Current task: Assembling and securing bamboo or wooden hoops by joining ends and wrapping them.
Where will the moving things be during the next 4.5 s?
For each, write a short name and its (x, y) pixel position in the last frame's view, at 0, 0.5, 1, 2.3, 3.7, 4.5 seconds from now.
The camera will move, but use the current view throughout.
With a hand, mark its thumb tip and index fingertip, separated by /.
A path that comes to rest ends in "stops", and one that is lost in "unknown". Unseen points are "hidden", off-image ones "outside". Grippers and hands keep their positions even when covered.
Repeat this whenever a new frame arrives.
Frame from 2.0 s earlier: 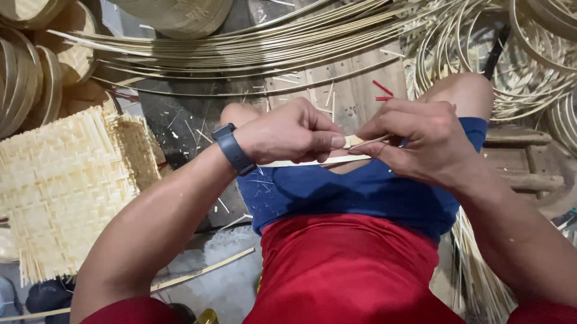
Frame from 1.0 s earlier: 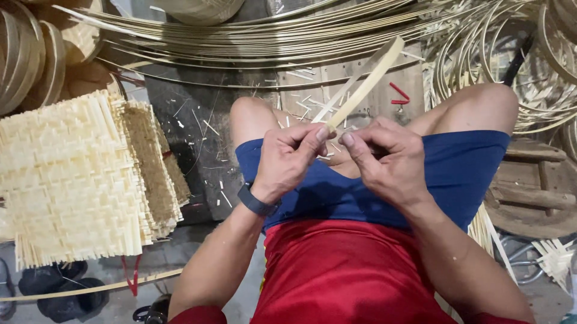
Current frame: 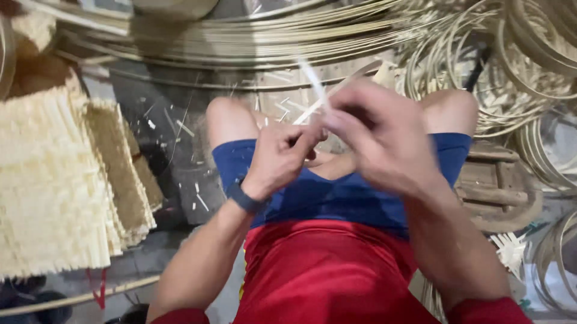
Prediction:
bamboo strip hoop: (338, 97) (367, 137) (313, 95) (404, 136) (310, 215) (270, 200)
thin pale binding strip: (314, 83) (336, 93) hidden (351, 93) (225, 160) (324, 126)
left hand: (315, 134)/(322, 140) (337, 166)/(344, 173) (302, 138)/(309, 139) (352, 174)/(358, 174) (283, 152)/(285, 146) (309, 130)/(310, 131)
right hand: (332, 123)/(328, 120) (304, 93)/(300, 108) (318, 168)/(310, 160) (322, 119)/(316, 120) (293, 162)/(294, 154) (320, 142)/(324, 139)

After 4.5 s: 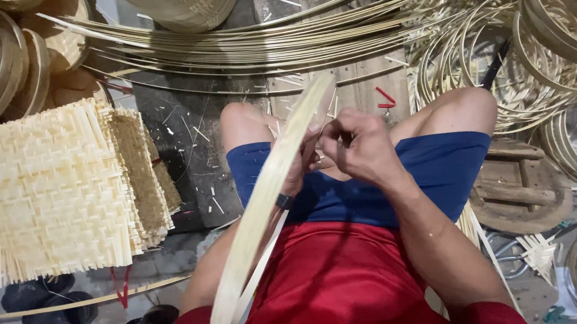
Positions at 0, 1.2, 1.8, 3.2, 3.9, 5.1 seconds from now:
bamboo strip hoop: (275, 198) (350, 113) (364, 163) (371, 117) hidden hidden
thin pale binding strip: (326, 124) (321, 192) (314, 107) hidden hidden hidden
left hand: (312, 129)/(314, 131) (315, 132)/(319, 119) (300, 110)/(313, 121) (279, 83)/(286, 110) (298, 89)/(307, 97) (112, 95)/(126, 82)
right hand: (323, 140)/(327, 137) (337, 212)/(350, 219) (319, 134)/(342, 82) (439, 36)/(446, 88) (554, 98)/(526, 109) unknown

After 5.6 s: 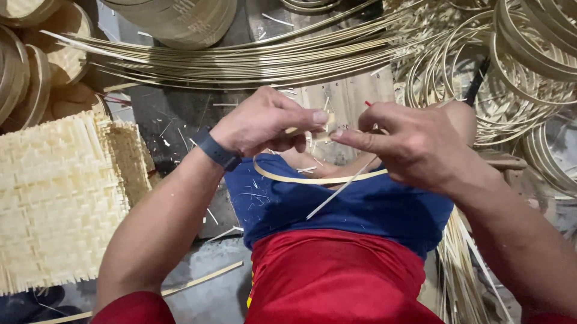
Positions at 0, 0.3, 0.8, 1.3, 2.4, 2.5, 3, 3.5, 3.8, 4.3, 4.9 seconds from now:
bamboo strip hoop: (326, 153) (339, 160) (355, 169) (353, 164) (324, 103) (320, 103) (336, 115) (341, 112) (337, 106) (344, 120) (393, 146)
thin pale binding strip: (347, 184) (350, 189) (387, 182) (364, 185) (333, 137) (327, 141) (312, 126) (284, 107) (323, 147) (326, 146) (354, 171)
left hand: (323, 113)/(316, 132) (352, 136)/(338, 153) (361, 153)/(355, 165) (356, 154)/(353, 168) (296, 141)/(308, 145) (292, 141)/(304, 146) (301, 149)/(309, 156) (316, 146)/(323, 151) (309, 138)/(316, 147) (319, 153)/(327, 154) (343, 168)/(354, 170)
right hand: (378, 135)/(338, 136) (384, 149)/(348, 143) (384, 162)/(388, 135) (375, 157)/(387, 138) (354, 150)/(347, 146) (350, 154)/(344, 150) (317, 137)/(320, 137) (322, 131)/(332, 113) (351, 158)/(346, 163) (325, 134)/(321, 133) (336, 136)/(335, 139)

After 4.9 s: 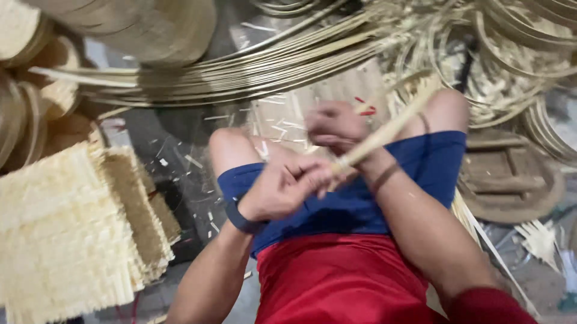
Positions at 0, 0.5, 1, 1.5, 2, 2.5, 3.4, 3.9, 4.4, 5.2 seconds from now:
bamboo strip hoop: (370, 135) (298, 93) (346, 116) (283, 104) (276, 51) (329, 205) (247, 198) (313, 114) (311, 133) (289, 57)
thin pale binding strip: (335, 165) (287, 175) (290, 117) (290, 119) (253, 128) (267, 123) (301, 112) (297, 113) (293, 115) hidden
left hand: (322, 166)/(334, 165) (292, 148)/(295, 146) (306, 157)/(312, 152) (262, 133)/(258, 114) (230, 132)/(233, 135) (269, 123)/(272, 119) (293, 107)/(299, 113) (234, 79)/(231, 80) (284, 113)/(285, 102) (267, 102)/(265, 89)
right hand: (312, 131)/(311, 134) (308, 157)/(297, 142) (289, 123)/(283, 132) (278, 136)/(272, 133) (248, 135)/(245, 137) (265, 111)/(267, 103) (300, 119)/(306, 117) (408, 92)/(393, 92) (301, 114)/(306, 136) (363, 96)/(391, 25)

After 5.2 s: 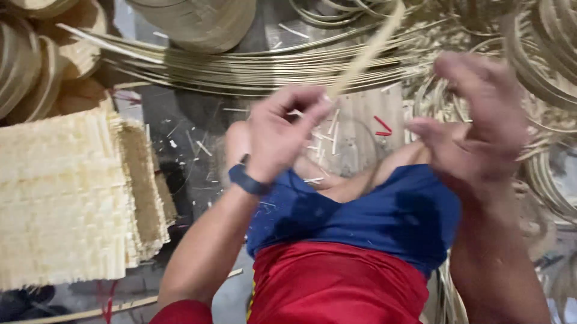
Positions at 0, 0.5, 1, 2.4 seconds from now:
bamboo strip hoop: (356, 76) (359, 183) (356, 180) (354, 144)
left hand: (324, 112)/(326, 100) (304, 89)/(317, 139) (300, 100)/(299, 138) (270, 104)/(276, 122)
right hand: (425, 124)/(463, 68) (308, 139)/(341, 127) (346, 115)/(355, 98) (451, 99)/(445, 127)

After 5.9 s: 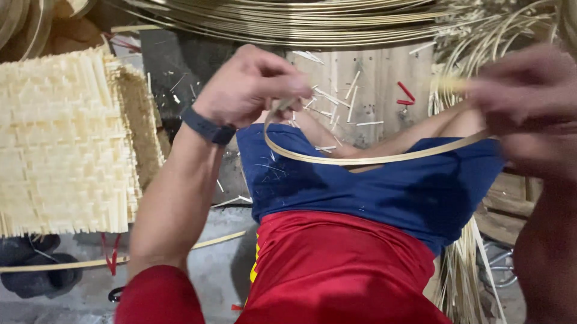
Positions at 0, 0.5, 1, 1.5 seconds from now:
bamboo strip hoop: (374, 131) (385, 143) (403, 156) (401, 165)
left hand: (295, 75)/(300, 86) (401, 115)/(381, 132) (400, 145)/(392, 153) (398, 156)/(394, 166)
right hand: (472, 125)/(446, 99) (436, 130)/(399, 135) (435, 156)/(434, 135) (435, 166)/(428, 151)

